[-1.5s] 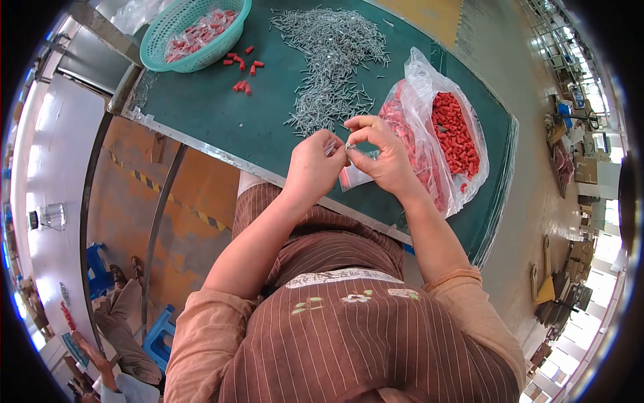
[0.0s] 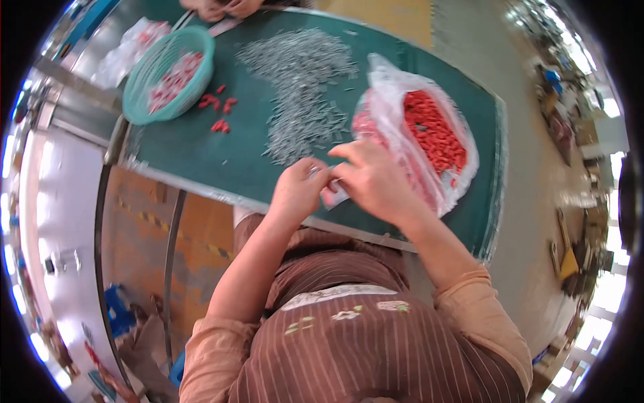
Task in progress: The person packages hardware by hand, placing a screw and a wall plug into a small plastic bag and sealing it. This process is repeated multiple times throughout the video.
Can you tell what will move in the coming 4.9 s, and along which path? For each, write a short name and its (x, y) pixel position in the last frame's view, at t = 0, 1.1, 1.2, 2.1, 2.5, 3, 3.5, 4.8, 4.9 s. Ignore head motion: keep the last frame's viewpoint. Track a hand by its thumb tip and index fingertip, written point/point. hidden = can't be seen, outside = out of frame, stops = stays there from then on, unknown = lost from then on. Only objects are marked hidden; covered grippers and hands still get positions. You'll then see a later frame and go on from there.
small clear zip bag: (319, 172) (310, 181) (311, 181) (308, 175) (330, 173) (328, 175) (329, 177) (349, 183) (351, 182)
red wall plugs: hidden (424, 126) (425, 129) (428, 130) (349, 174) (364, 166) (342, 178) (354, 186) (356, 186)
left hand: (325, 173)/(326, 179) (323, 178)/(321, 181) (324, 179)/(324, 184) (320, 174)/(318, 178) (339, 171)/(335, 175) (336, 174)/(333, 176) (340, 174)/(336, 178) (352, 181)/(349, 181) (352, 180)/(349, 180)
right hand: (342, 179)/(339, 173) (421, 131)/(419, 128) (424, 134)/(422, 130) (430, 130)/(425, 126) (354, 176)/(353, 171) (365, 171)/(359, 157) (351, 180)/(347, 169) (366, 181)/(365, 168) (369, 181)/(368, 165)

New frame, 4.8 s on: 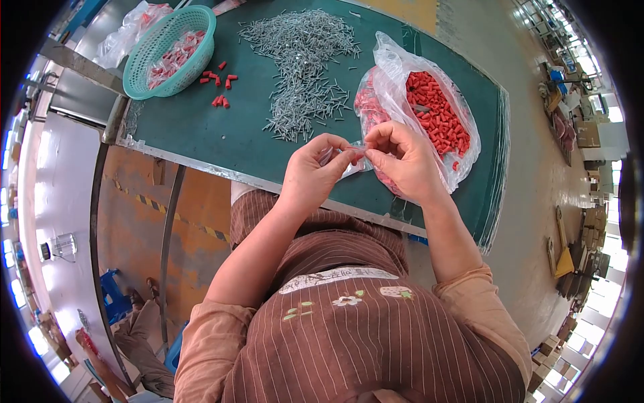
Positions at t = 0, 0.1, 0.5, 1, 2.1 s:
small clear zip bag: (351, 154) (353, 154) (358, 155) (365, 143) (347, 164)
left hand: (354, 152)/(351, 153) (355, 152)/(352, 151) (355, 152)/(354, 151) (356, 154)/(351, 150) (339, 153)/(348, 143)
right hand: (369, 153)/(368, 140) (372, 153)/(371, 137) (376, 154)/(375, 139) (391, 139)/(389, 129) (520, 170)/(523, 161)

